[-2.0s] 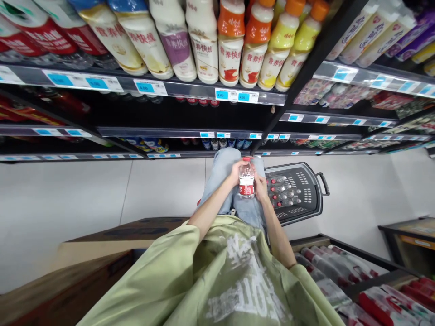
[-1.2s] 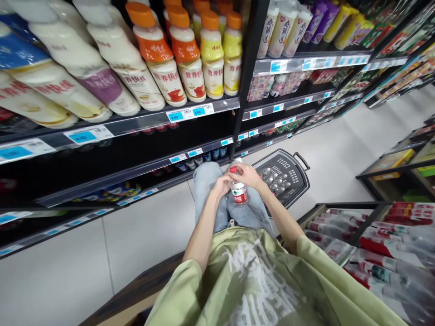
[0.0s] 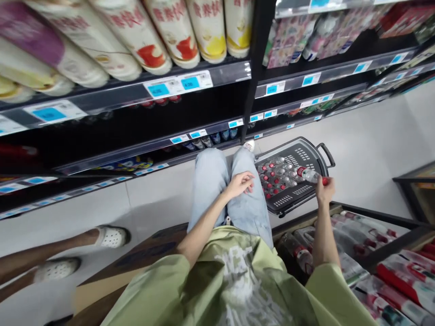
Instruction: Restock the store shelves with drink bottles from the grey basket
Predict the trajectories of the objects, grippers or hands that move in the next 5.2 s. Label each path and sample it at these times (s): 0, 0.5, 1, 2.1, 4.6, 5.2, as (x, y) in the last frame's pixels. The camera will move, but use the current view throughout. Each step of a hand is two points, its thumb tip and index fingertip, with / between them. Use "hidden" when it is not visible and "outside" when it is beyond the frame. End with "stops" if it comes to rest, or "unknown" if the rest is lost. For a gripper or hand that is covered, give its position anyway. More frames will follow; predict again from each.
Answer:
small water bottle with red cap and label: (311, 176) hidden hidden (288, 166) stops
left hand: (256, 181)/(254, 180) (255, 171)/(252, 176) (253, 169)/(252, 177) (237, 164)/(238, 168) unknown

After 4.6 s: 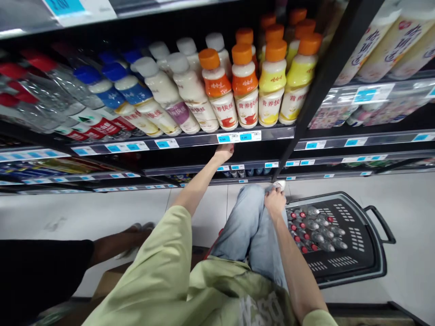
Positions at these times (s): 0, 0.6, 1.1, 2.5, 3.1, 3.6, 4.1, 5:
small water bottle with red cap and label: hidden (263, 189) (259, 203) (253, 200) (252, 200) (250, 201) (250, 203) (250, 206)
right hand: (269, 191)/(272, 190) (262, 195)/(269, 185) unknown

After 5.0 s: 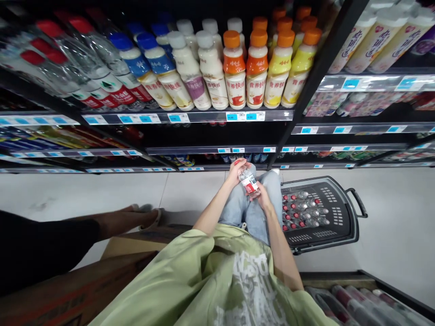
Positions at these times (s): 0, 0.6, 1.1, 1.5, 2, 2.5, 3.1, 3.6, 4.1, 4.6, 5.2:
right hand: (256, 180)/(249, 186) (246, 190)/(256, 180) (250, 187)/(247, 190) (250, 186)/(251, 184) unknown

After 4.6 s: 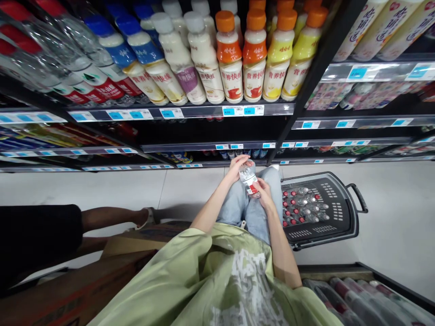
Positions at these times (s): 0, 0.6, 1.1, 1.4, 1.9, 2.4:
small water bottle with red cap and label: (249, 180) (248, 181) (249, 182) (249, 179) (246, 184) (265, 183)
left hand: (250, 156)/(249, 157) (241, 154)/(243, 154) (242, 152)/(242, 155) (242, 152)/(242, 154) (247, 156)/(247, 158) (264, 191)/(261, 173)

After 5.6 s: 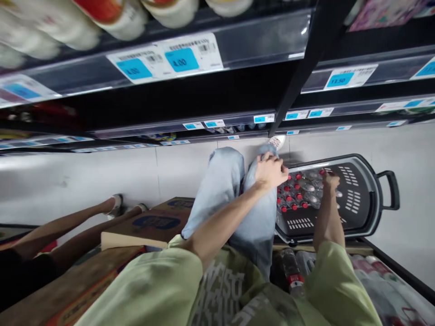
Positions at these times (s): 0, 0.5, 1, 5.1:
left hand: (283, 167)/(283, 169) (279, 162)/(279, 166) (276, 163)/(275, 163) (199, 179)/(209, 178)
right hand: (326, 171)/(326, 171) (252, 192)/(265, 177) (257, 190)/(267, 180) unknown

